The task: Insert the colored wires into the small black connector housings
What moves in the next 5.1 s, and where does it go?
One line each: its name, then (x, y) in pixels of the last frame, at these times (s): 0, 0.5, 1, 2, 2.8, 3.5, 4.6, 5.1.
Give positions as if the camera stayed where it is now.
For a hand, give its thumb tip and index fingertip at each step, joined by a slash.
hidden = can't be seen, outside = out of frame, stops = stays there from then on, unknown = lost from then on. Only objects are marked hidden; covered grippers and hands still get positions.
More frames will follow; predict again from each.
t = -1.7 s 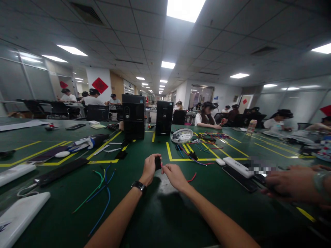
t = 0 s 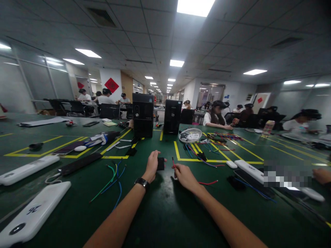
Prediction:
black connector housing: (161, 164) (151, 158) (145, 153) stops
black connector housing: (236, 183) (236, 183) (236, 183) (182, 160) (165, 159) (167, 161) (155, 151) (157, 154)
red wire: (204, 183) (168, 193) (121, 190) stops
blue wire: (256, 192) (256, 192) (256, 192) (186, 159) (167, 162) (167, 165) (167, 167) (153, 175)
right hand: (176, 168)/(172, 171) (149, 178)/(153, 179) (141, 176)/(136, 174) (187, 163)/(185, 167) (168, 164)/(167, 174) (167, 166)/(165, 175) (169, 169)/(168, 180) (155, 181)/(152, 184)

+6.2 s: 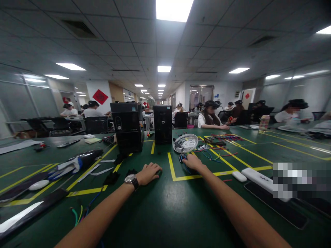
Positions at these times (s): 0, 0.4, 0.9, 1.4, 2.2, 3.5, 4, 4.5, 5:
black connector housing: (183, 158) (177, 148) (151, 191) (150, 197) (149, 195) (140, 173) (148, 186) (144, 186) (144, 189)
long red wire: (206, 200) (198, 214) (182, 241) outside outside outside outside outside outside
short blue wire: hidden (182, 161) (161, 220) (155, 237) (156, 230) (137, 207) (149, 219) (152, 219) (153, 223)
left hand: (160, 176)/(164, 172) (160, 158)/(159, 151) (150, 178)/(161, 178) (149, 184)/(156, 188) (144, 182)/(152, 185) (137, 161)/(147, 156) (148, 177)/(153, 175) (142, 175)/(148, 172) (141, 178)/(147, 174)
right hand: (183, 161)/(186, 161) (181, 153)/(180, 155) (157, 198)/(157, 214) (157, 208)/(161, 223) (156, 203)/(160, 221) (113, 190)/(114, 189) (144, 208)/(147, 220) (151, 200)/(155, 215) (151, 201)/(158, 219)

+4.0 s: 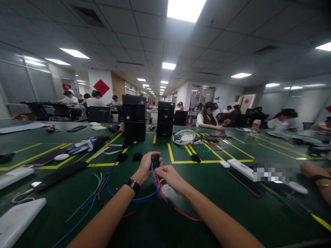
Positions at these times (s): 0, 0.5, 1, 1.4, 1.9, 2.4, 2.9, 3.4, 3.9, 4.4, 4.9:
black connector housing: (155, 161) (153, 159) (153, 161) (147, 157) (152, 161) (152, 162) (155, 162) (156, 162) (156, 163) (144, 156) (167, 167)
long red wire: (173, 208) (186, 213) (209, 207) (202, 200) (173, 197) stops
short blue wire: (155, 182) (159, 179) (160, 182) (158, 176) (156, 182) (155, 167) (157, 167) (157, 168) (158, 168) (151, 173) (170, 164)
left hand: (156, 154)/(159, 154) (153, 151)/(156, 150) (152, 152)/(156, 151) (146, 149)/(150, 146) (151, 151)/(156, 150) (151, 154)/(155, 154) (153, 153)/(156, 152) (153, 154)/(155, 152) (154, 155)/(155, 152) (140, 147)/(141, 143) (165, 155)/(167, 159)
right hand: (154, 170)/(156, 179) (159, 167)/(161, 176) (160, 167)/(164, 178) (156, 176)/(157, 186) (158, 171)/(154, 173) (155, 168)/(156, 177) (157, 166)/(159, 177) (155, 168)/(157, 181) (158, 167)/(160, 180) (153, 174)/(153, 187) (163, 173)/(163, 163)

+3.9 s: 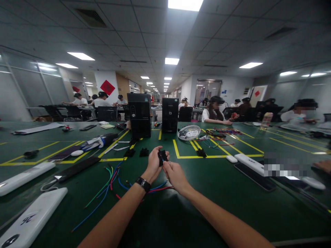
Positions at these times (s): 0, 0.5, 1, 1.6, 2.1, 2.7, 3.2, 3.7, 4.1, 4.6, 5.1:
black connector housing: hidden hidden (157, 152) (157, 152) (148, 151) stops
black connector housing: (162, 157) (150, 150) (173, 161) (172, 151) (155, 150) (158, 151) stops
black connector housing: (201, 153) (201, 153) (201, 153) (201, 153) (201, 153) (193, 152) (187, 151) (166, 150) stops
black connector housing: (129, 153) (129, 153) (129, 153) (132, 150) (136, 151) hidden hidden hidden (133, 152) (133, 151) (129, 151)
long red wire: (169, 188) (169, 188) (169, 188) (169, 188) (169, 188) (169, 188) (169, 188) (169, 188) (169, 188) (168, 178) (152, 171)
short blue wire: (164, 162) (158, 166) (176, 159) (172, 149) (156, 148) (186, 141) (191, 149) (170, 148) (183, 151) (185, 187) (165, 175)
green wire: (103, 187) (103, 187) (103, 187) (103, 187) (103, 187) (103, 187) (103, 187) (103, 187) (103, 187) (103, 187) (99, 192)
left hand: (160, 150)/(161, 147) (146, 142)/(147, 139) (170, 149)/(173, 153) (137, 153)/(139, 144) (139, 155)/(142, 149) (146, 155)/(145, 149) (148, 154)/(146, 149) (148, 152)/(147, 149) (138, 151)/(140, 141) (134, 153)/(136, 147) (114, 172)/(115, 167)
right hand: (165, 161)/(166, 173) (160, 167)/(160, 179) (169, 166)/(169, 158) (171, 152)/(171, 150) (154, 150)/(154, 148) (182, 143)/(183, 139) (187, 153)/(189, 148) (167, 153)/(167, 145) (178, 152)/(180, 155) (187, 189)/(185, 188) (163, 177)/(165, 180)

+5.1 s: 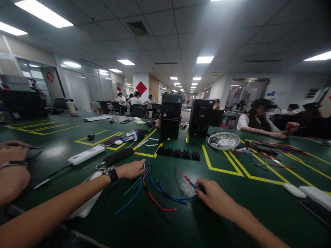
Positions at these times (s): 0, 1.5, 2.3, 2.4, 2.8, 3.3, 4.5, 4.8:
black connector housing: (161, 151) (163, 153) (162, 155) (162, 157) (174, 166) (188, 173) (191, 175) (191, 176)
red wire: (152, 196) (215, 206) (277, 228) (287, 231) outside stops
blue wire: (171, 196) (208, 200) hidden hidden hidden hidden hidden hidden
long red wire: (190, 182) outside outside outside outside stops
short blue wire: (195, 186) hidden (266, 216) (266, 216) (247, 184) (196, 170) (195, 180) (195, 180)
green wire: (134, 185) (202, 206) (249, 211) (255, 211) (283, 214) stops
long blue wire: (133, 198) (205, 197) (254, 213) (262, 216) (298, 228) stops
left hand: (147, 168)/(147, 163) (160, 153)/(162, 144) (165, 156)/(161, 149) (164, 159)/(160, 150) (180, 172)/(177, 160) (196, 184)/(190, 159) (191, 177)/(193, 165) (191, 177)/(192, 166)
right hand: (196, 189)/(197, 193) (227, 215)/(220, 208) (276, 194)/(278, 195) (272, 195)/(276, 191) (243, 196)/(243, 196) (199, 171)/(198, 173) (196, 181)/(196, 184) (196, 180)/(196, 185)

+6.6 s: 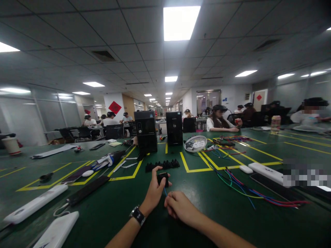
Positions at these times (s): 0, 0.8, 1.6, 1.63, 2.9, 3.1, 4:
short blue wire: (166, 192) (164, 192) (165, 188) (165, 188) (162, 189) (162, 191) (164, 185)
left hand: (165, 177)/(162, 169) (164, 178)/(162, 167) (159, 172)/(163, 167) (158, 171)/(163, 168) (159, 173)/(157, 168) stops
right hand: (167, 200)/(164, 207) (164, 193)/(162, 205) (166, 190)/(164, 200) (166, 191)/(164, 201) (164, 192)/(162, 205) (162, 194)/(161, 207) (167, 187)/(166, 200)

